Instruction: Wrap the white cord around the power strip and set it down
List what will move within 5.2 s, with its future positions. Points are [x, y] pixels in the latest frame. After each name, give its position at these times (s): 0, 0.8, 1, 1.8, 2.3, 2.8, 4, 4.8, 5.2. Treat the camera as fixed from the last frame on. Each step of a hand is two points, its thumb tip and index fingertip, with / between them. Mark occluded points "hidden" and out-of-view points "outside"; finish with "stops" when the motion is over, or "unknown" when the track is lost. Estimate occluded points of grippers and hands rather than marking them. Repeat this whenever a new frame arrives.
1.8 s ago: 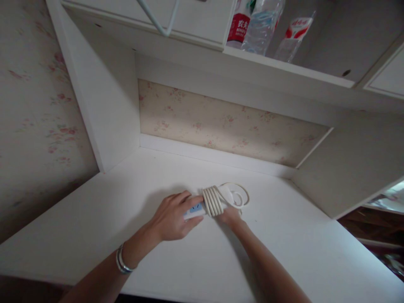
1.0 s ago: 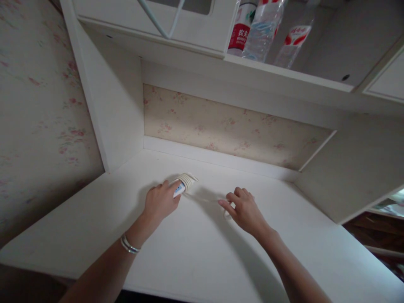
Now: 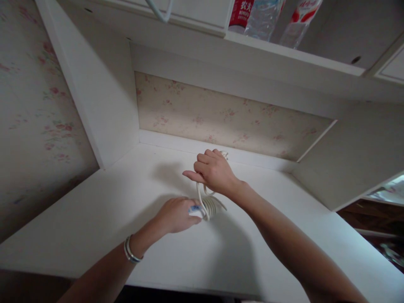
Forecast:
white power strip with cord: [205, 210] [209, 216] [203, 206] [202, 207] [214, 223] [198, 181] [211, 207] [219, 218] [217, 219]
left hand: [200, 219]/[202, 208] [207, 226]/[208, 216] [202, 208]/[201, 205] [195, 215]/[202, 203] [204, 238]/[209, 221] [193, 195]/[189, 174] [198, 214]/[199, 201] [201, 223]/[212, 201] [199, 215]/[213, 205]
right hand: [186, 175]/[200, 173] [198, 164]/[209, 169] [195, 165]/[207, 170] [214, 149]/[224, 156] [204, 165]/[213, 172] [211, 190]/[215, 193] [201, 189]/[212, 189] [215, 182]/[219, 191] [219, 181]/[221, 190]

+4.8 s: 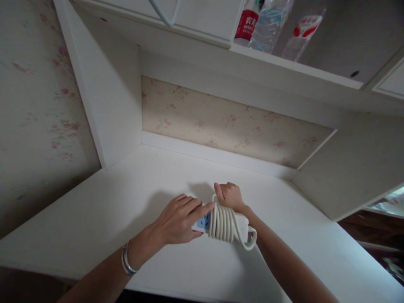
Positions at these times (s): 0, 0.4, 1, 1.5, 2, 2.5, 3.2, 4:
white power strip with cord: [219, 223] [217, 223] [217, 221] [219, 221] [220, 214] [201, 188] [204, 207] [206, 195]
left hand: [201, 227]/[213, 205] [199, 219]/[214, 210] [201, 218]/[211, 202] [203, 222]/[211, 208] [202, 217]/[210, 199] [188, 198]/[191, 185] [190, 214]/[195, 203] [193, 205]/[196, 185]
right hand: [216, 186]/[219, 195] [220, 185]/[221, 195] [218, 191]/[221, 201] [220, 184]/[223, 195] [216, 186]/[218, 197] [202, 212]/[207, 214] [202, 175]/[208, 182] [206, 193]/[205, 197]

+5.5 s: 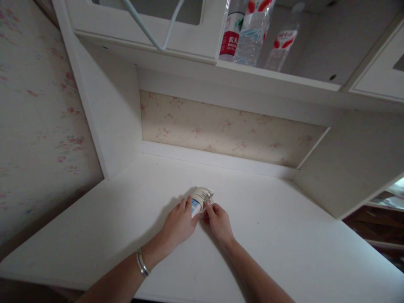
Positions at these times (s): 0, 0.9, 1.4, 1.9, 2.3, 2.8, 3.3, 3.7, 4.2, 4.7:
white power strip with cord: [199, 200] [200, 202] [198, 199] [198, 198] [206, 195] [261, 188] [265, 189] [265, 190] [265, 189] [268, 195]
left hand: [196, 215]/[193, 197] [206, 229]/[208, 211] [195, 202]/[199, 206] [194, 211]/[196, 218] [194, 213]/[201, 210] [197, 218]/[202, 219] [198, 220]/[203, 220] [197, 223]/[202, 222] [198, 223]/[202, 223] [195, 214]/[198, 201]
right hand: [209, 203]/[205, 213] [205, 202]/[206, 202] [190, 215]/[207, 196] [194, 210]/[207, 195] [204, 207]/[212, 193] [256, 195]/[268, 191] [261, 189]/[267, 189] [262, 190]/[270, 191] [260, 190]/[269, 191] [216, 200]/[213, 203]

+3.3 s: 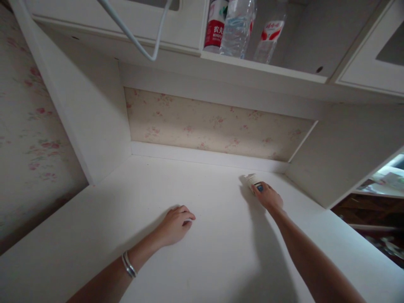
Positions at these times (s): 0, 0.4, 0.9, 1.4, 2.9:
left hand: [190, 222]/[195, 221] [190, 225]/[195, 223] [191, 224]/[195, 224] [187, 215]/[191, 202] [182, 224]/[190, 223]
right hand: [254, 185]/[260, 183] [255, 185]/[262, 185] [253, 185]/[262, 186] [208, 200]/[205, 202] [178, 223]/[185, 235]

